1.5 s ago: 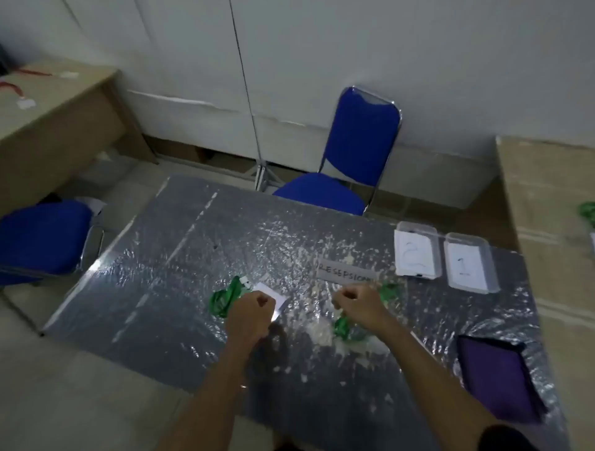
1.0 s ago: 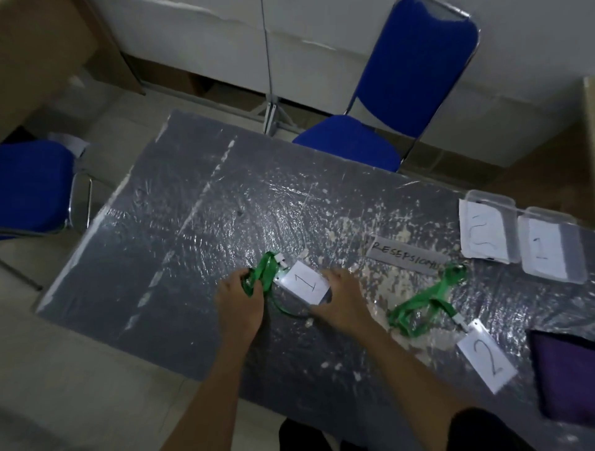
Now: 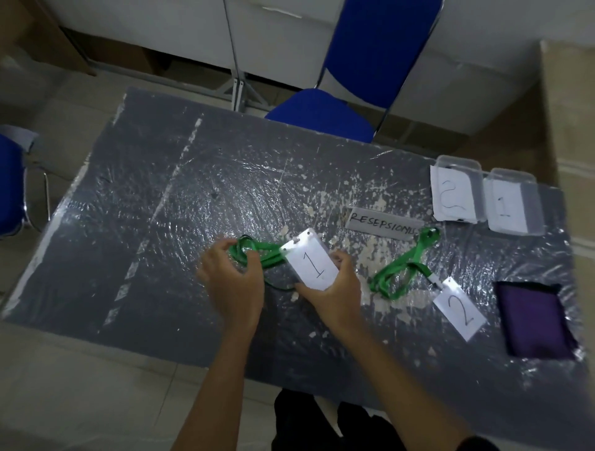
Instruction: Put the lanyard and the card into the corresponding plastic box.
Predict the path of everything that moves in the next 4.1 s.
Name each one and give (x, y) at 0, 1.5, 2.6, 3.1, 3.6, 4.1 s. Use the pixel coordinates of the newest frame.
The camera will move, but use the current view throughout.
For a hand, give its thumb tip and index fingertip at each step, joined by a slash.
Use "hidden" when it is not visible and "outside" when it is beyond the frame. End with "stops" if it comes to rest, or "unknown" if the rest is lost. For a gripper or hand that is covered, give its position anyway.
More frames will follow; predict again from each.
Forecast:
card 1 with green lanyard: (310, 260) (523, 359) (476, 312) (473, 313) (476, 316) (489, 316)
left hand: (251, 250)/(238, 242) (483, 320)/(479, 319) (454, 282)/(437, 284) (448, 279)/(436, 283) (459, 277)/(443, 287) (466, 288)/(443, 282)
right hand: (296, 285)/(330, 253) (508, 381)/(525, 335) (463, 340)/(482, 305) (464, 346)/(483, 304) (466, 354)/(482, 304) (490, 331)/(494, 302)

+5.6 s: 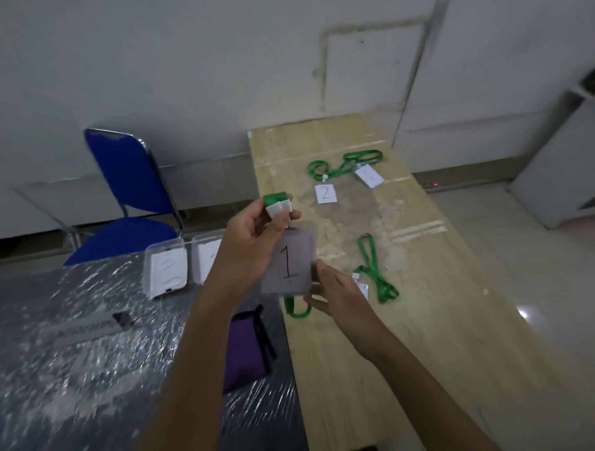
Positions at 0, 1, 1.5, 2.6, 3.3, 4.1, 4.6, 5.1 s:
card 1 with green lanyard: (287, 260) (359, 304) (360, 289) (359, 290) stops
left hand: (285, 211)/(289, 198) (355, 270)/(353, 275) (360, 258)/(354, 253) (375, 290)/(346, 286) (378, 285)/(335, 274) (374, 291)/(339, 288) (384, 293)/(342, 273) (379, 301)/(339, 270)
right hand: (317, 262)/(295, 267) (382, 278)/(381, 292) (383, 266)/(372, 273) (377, 261)/(358, 283) (379, 271)/(372, 286) (384, 263)/(367, 280) (378, 280)/(369, 283) (377, 272)/(358, 288)

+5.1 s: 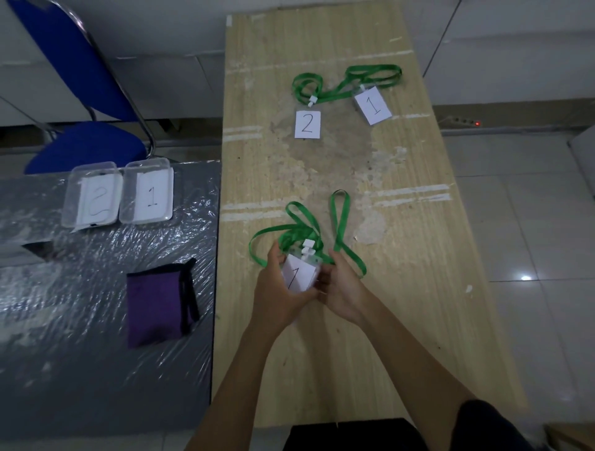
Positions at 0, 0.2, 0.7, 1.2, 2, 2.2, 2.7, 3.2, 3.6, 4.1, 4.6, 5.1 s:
card 1 with green lanyard: (299, 273) (295, 279) (275, 290) (244, 273) (231, 297) (236, 300) (256, 280) (258, 286) (253, 286) (247, 298) stops
left hand: (317, 288)/(278, 239) (315, 299)/(275, 244) (299, 298)/(240, 252) (256, 286)/(202, 252) (240, 322)/(191, 271) (245, 325)/(201, 283) (268, 281)/(224, 271) (271, 284)/(222, 283) (270, 312)/(260, 289) (375, 282)/(369, 275) (467, 240)/(457, 235) (438, 182)/(433, 173)
right hand: (328, 249)/(300, 264) (331, 237)/(296, 253) (282, 236)/(282, 237) (239, 202)/(253, 200) (241, 235)/(240, 243) (246, 214)/(246, 218) (244, 169)/(246, 173) (249, 196)/(258, 203) (291, 276)/(286, 260) (394, 284)/(394, 280) (500, 235)/(499, 239) (494, 161)/(487, 159)

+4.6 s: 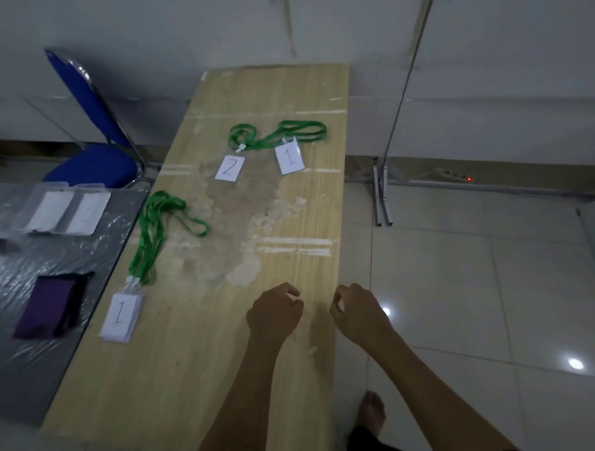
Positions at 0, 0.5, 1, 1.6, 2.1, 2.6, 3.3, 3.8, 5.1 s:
card 2 with green lanyard: (230, 167) (230, 167) (230, 167) (235, 165) (259, 159) (290, 175) (299, 253) (228, 323) (113, 310)
left hand: (298, 298)/(297, 291) (290, 236)/(290, 227) (250, 168)/(235, 160) (245, 162)/(223, 167) (267, 147)/(250, 154) (304, 162)/(277, 170) (327, 252)/(287, 247) (246, 336)/(212, 327) (97, 323)/(79, 300)
right hand: (332, 299)/(336, 303) (339, 224)/(338, 221) (303, 137)/(309, 134) (294, 143)/(300, 145) (286, 154)/(286, 152) (302, 164)/(298, 164) (315, 244)/(305, 242) (250, 313)/(239, 315) (133, 219)/(123, 223)

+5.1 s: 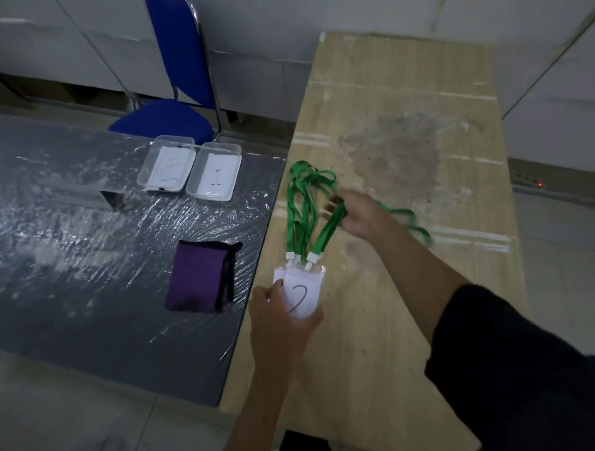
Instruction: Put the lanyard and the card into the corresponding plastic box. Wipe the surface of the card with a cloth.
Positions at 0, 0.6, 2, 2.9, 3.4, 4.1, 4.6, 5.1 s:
card 2 with green lanyard: (301, 292) (291, 289) (280, 298) (280, 298) (283, 299) (286, 304) (261, 300) (199, 277)
purple cloth with black trim: (202, 276) (202, 276) (203, 276) (203, 288) (217, 288) (226, 291) (212, 301) (164, 262)
left hand: (324, 307)/(282, 279) (306, 299)/(272, 286) (182, 266)/(172, 248) (180, 269)/(187, 254) (207, 267)/(204, 273) (208, 264)/(209, 273) (199, 278)/(203, 267) (149, 248)/(152, 228)
right hand: (333, 194)/(331, 198) (293, 175)/(299, 178) (213, 276)/(222, 270) (212, 288)/(225, 288) (275, 275)/(296, 273) (285, 275)/(301, 274) (269, 267)/(273, 276) (212, 243)/(203, 241)

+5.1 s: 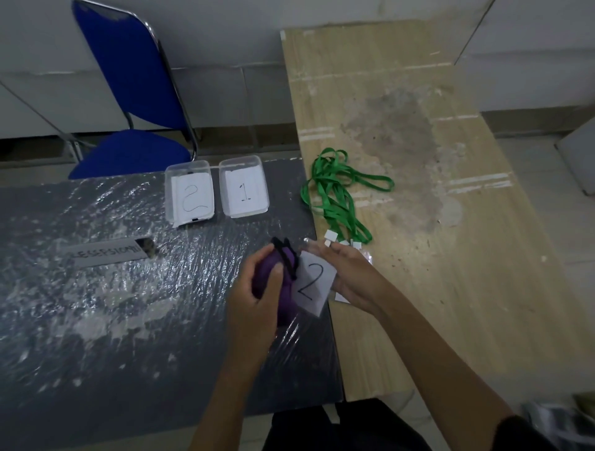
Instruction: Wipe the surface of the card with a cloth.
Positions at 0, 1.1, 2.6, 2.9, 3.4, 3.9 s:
card 2 with green lanyard: (312, 282) (308, 259) (305, 227) (294, 233) (295, 248) (301, 282)
purple cloth with black trim: (277, 279) (277, 251) (285, 248) (298, 268) (265, 275) (277, 251)
left hand: (280, 266)/(275, 247) (286, 247)/(277, 224) (300, 259)/(287, 231) (307, 281)/(299, 257) (280, 285)/(270, 264) (287, 258)/(283, 234)
right hand: (317, 246)/(304, 247) (315, 221)/(298, 227) (309, 242)/(301, 244) (312, 236)/(305, 244) (311, 240)/(304, 242) (300, 252)/(297, 257)

